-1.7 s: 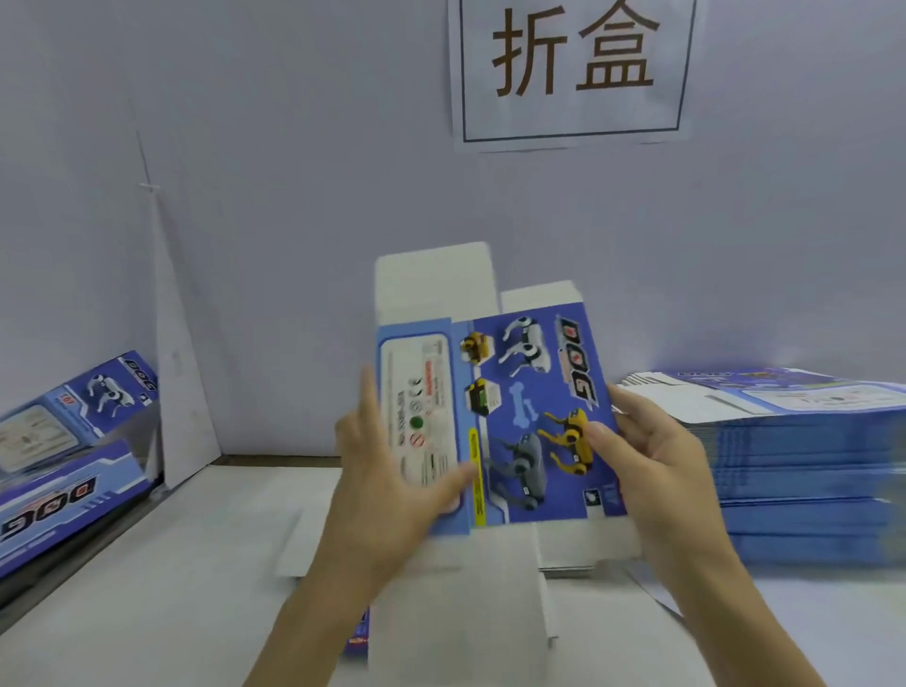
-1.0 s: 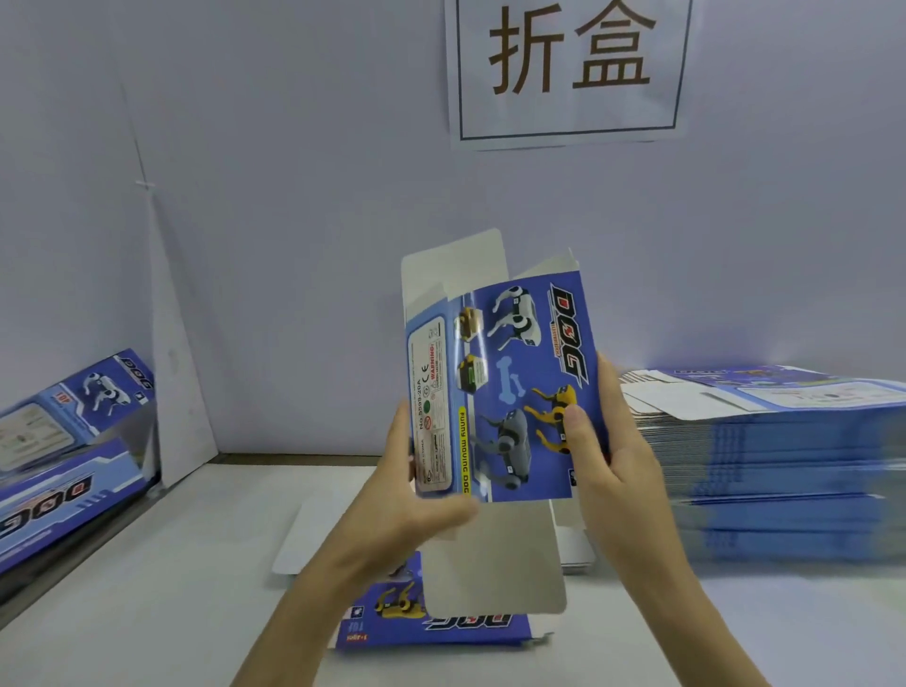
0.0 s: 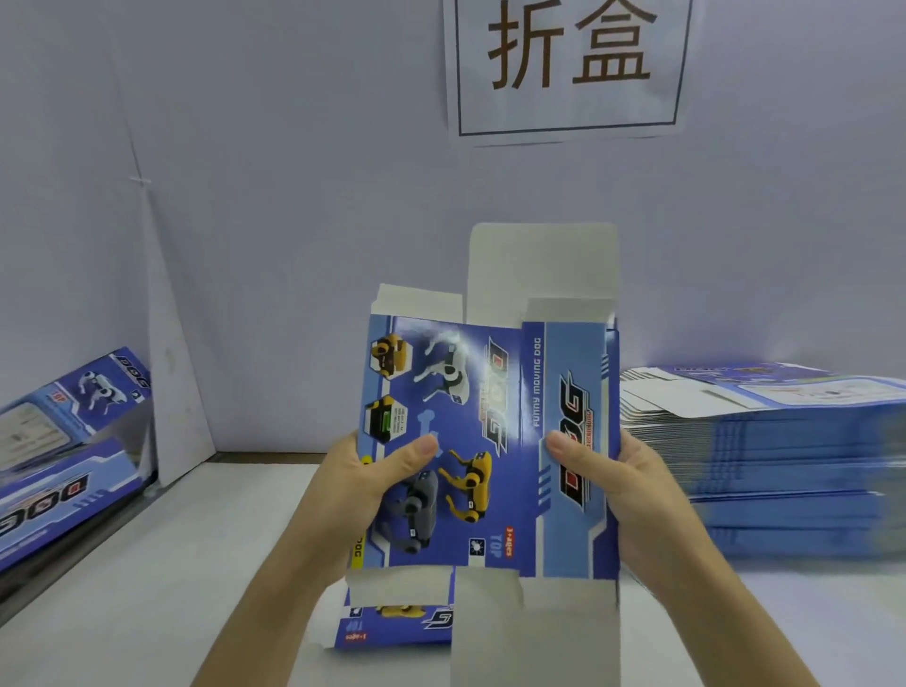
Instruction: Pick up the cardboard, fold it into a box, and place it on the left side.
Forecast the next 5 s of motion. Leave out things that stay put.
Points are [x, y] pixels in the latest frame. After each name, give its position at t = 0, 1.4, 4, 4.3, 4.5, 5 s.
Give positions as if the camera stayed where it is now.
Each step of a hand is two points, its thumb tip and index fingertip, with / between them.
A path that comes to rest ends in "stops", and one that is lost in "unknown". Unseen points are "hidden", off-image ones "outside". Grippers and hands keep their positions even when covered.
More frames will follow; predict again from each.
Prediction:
blue robot dog toy carton: [488, 446] [502, 442] hidden [472, 406] [498, 436] [505, 465]
left hand: [434, 442]/[430, 441] [428, 426]/[446, 451] unknown
right hand: [555, 439]/[550, 427] [580, 420]/[566, 407] unknown

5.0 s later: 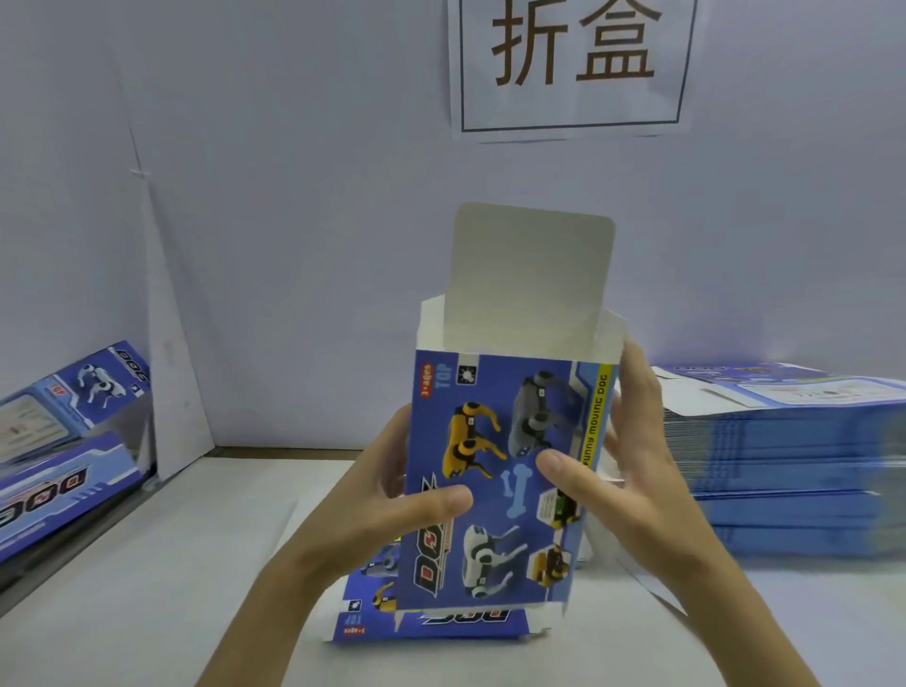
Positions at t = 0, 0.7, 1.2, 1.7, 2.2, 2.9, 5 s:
blue robot dog toy carton: [507, 460] [503, 499] [492, 491] [505, 423] [493, 447] [478, 438] [527, 441]
left hand: [471, 509]/[459, 414] [455, 516]/[454, 446] [442, 537]/[441, 448] [471, 505]/[429, 368] [432, 424]/[462, 396] [392, 433]/[407, 421] [466, 416]/[458, 364]
right hand: [540, 462]/[603, 325] [566, 463]/[583, 409] [541, 469]/[587, 411] [647, 384]/[624, 304] [542, 415]/[533, 387] [533, 444]/[516, 458] [615, 491]/[563, 444]

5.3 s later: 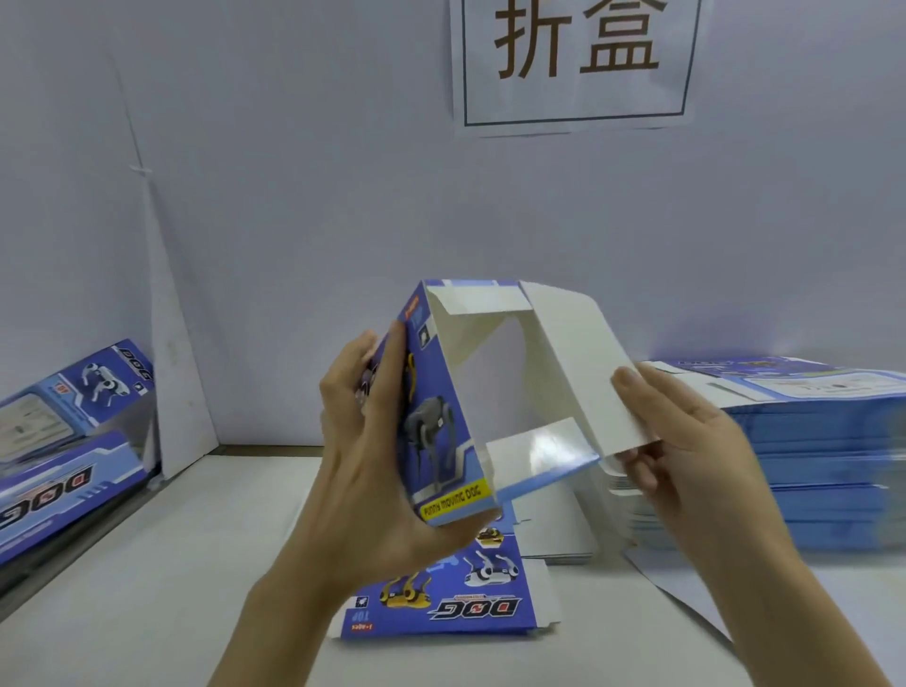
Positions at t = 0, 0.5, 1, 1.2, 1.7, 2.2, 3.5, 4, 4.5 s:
blue robot dog toy carton: [474, 404] [451, 434] [443, 435] [472, 427] [460, 434] [443, 441] [440, 453] [472, 466] [523, 403]
left hand: [508, 500]/[395, 316] [512, 519]/[452, 351] [491, 520]/[433, 342] [507, 526]/[423, 336] [530, 509]/[436, 325] [543, 503]/[446, 326] [520, 538]/[476, 343] unknown
right hand: [621, 374]/[600, 370] [636, 366]/[618, 338] [620, 384]/[586, 358] [629, 371]/[594, 361] [581, 368]/[570, 333] [519, 405]/[501, 339] [487, 481]/[505, 341] [516, 459]/[496, 372] [546, 407]/[640, 346]

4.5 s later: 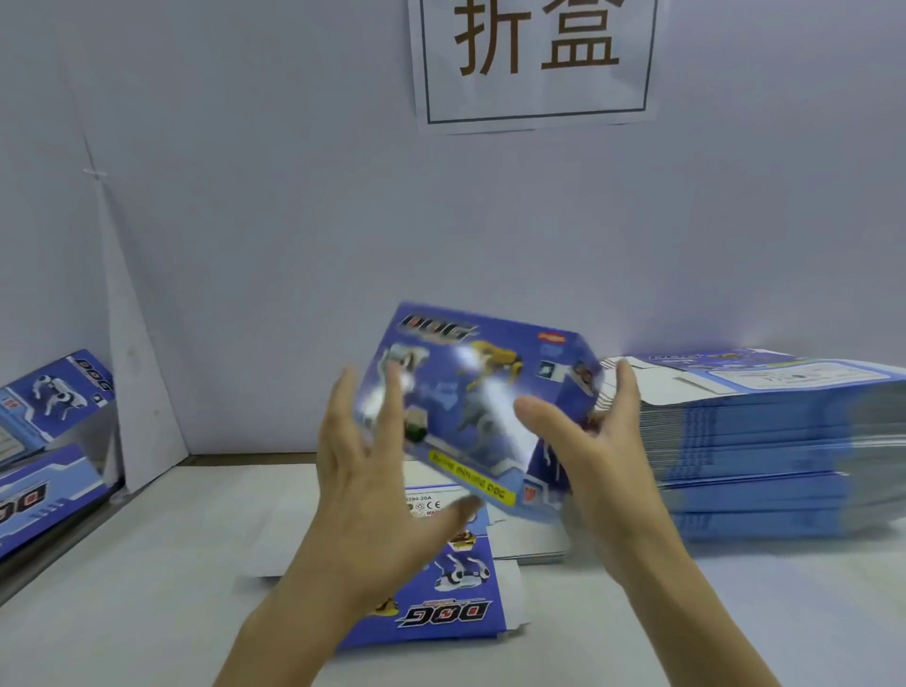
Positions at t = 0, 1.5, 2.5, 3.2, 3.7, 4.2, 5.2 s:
blue robot dog toy carton: [478, 404] [447, 523] [443, 517] [441, 520] [437, 516] [448, 514] [441, 477]
left hand: [505, 503]/[393, 344] [375, 418]/[395, 441] [345, 432]/[356, 435] [354, 436]/[368, 462] [507, 508]/[329, 371] [510, 533]/[353, 381] [471, 560]/[406, 392]
right hand: [502, 407]/[600, 342] [536, 433]/[520, 427] [508, 435]/[501, 403] [497, 434]/[465, 444] [514, 440]/[496, 455] [515, 440]/[505, 446] [529, 425]/[504, 441]

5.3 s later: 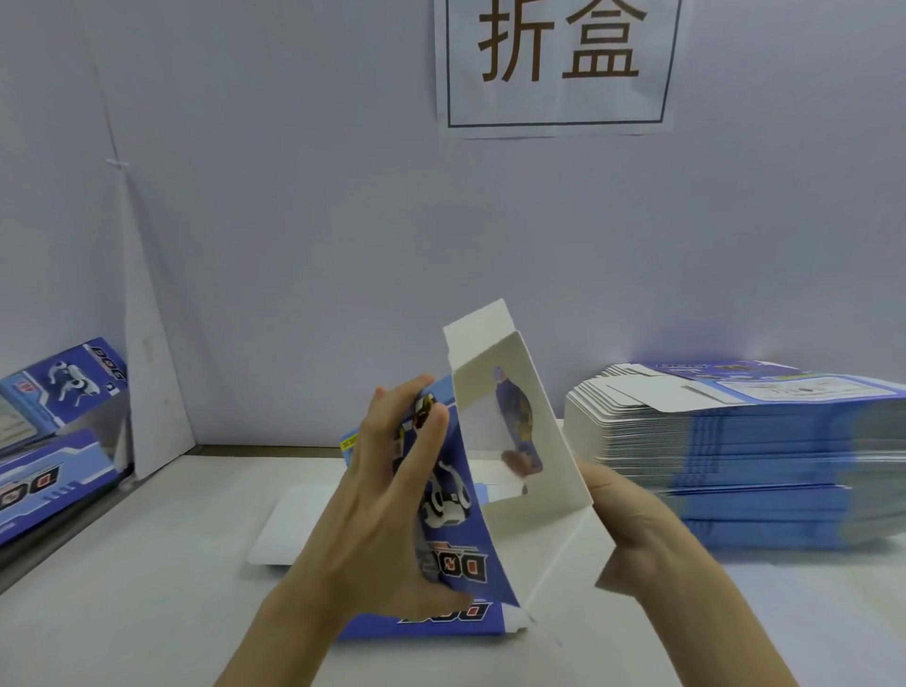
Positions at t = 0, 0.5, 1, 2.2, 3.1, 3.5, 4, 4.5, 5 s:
blue robot dog toy carton: [474, 482] [451, 453] [448, 458] [413, 458] [468, 416] [449, 415] [429, 426] outside hidden
right hand: [510, 454]/[499, 471] [609, 386]/[613, 361] [655, 360]/[612, 361] [485, 524]/[493, 424] [507, 446]/[531, 365] [491, 468]/[525, 367] [472, 466]/[483, 401] [440, 508]/[433, 460] [438, 562]/[438, 521]

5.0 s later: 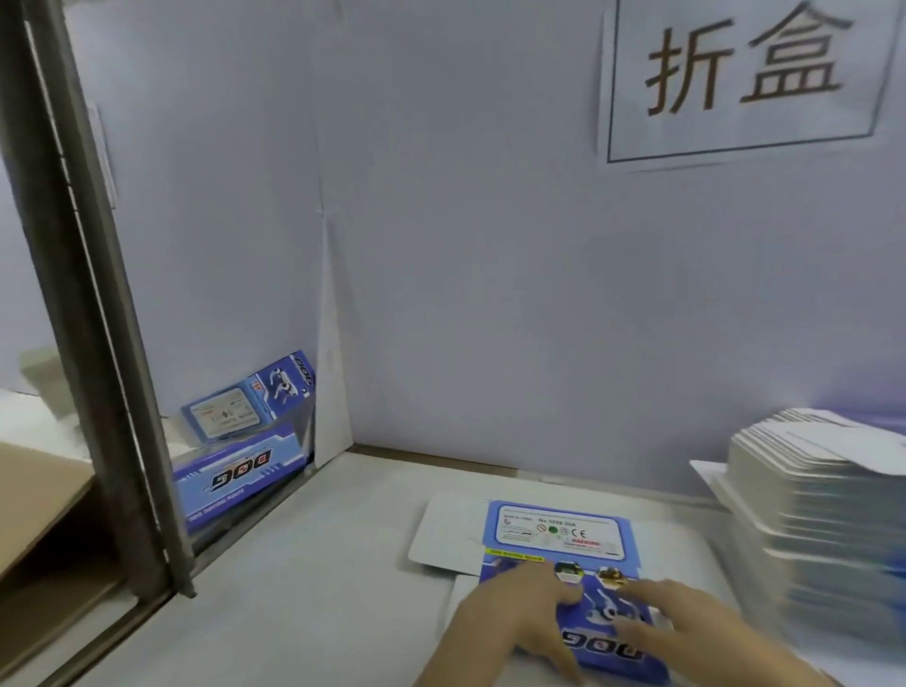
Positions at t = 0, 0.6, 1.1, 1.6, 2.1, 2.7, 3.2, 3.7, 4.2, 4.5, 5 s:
blue robot dog toy carton: [563, 578] [639, 432] [665, 453] [609, 420] [656, 408] [632, 439] [654, 472] [647, 445] [529, 360] [692, 423] [751, 432]
left hand: [580, 660]/[583, 590] [529, 401]/[539, 374] [611, 443]/[521, 363] [557, 422]/[551, 400] [650, 528]/[539, 405] [653, 479]/[632, 476] [586, 464]/[585, 460] [571, 448]/[560, 431] [549, 413]/[553, 398] [678, 487]/[697, 489] [599, 427]/[543, 380]
right hand: [599, 595]/[592, 553] [739, 463]/[730, 413] [731, 465]/[720, 434] [678, 483]/[682, 417] [747, 463]/[740, 433] [692, 477]/[709, 398] [716, 481]/[706, 466] [757, 461]/[730, 444] [716, 466]/[713, 426] [667, 500]/[671, 465] [739, 502]/[757, 425]

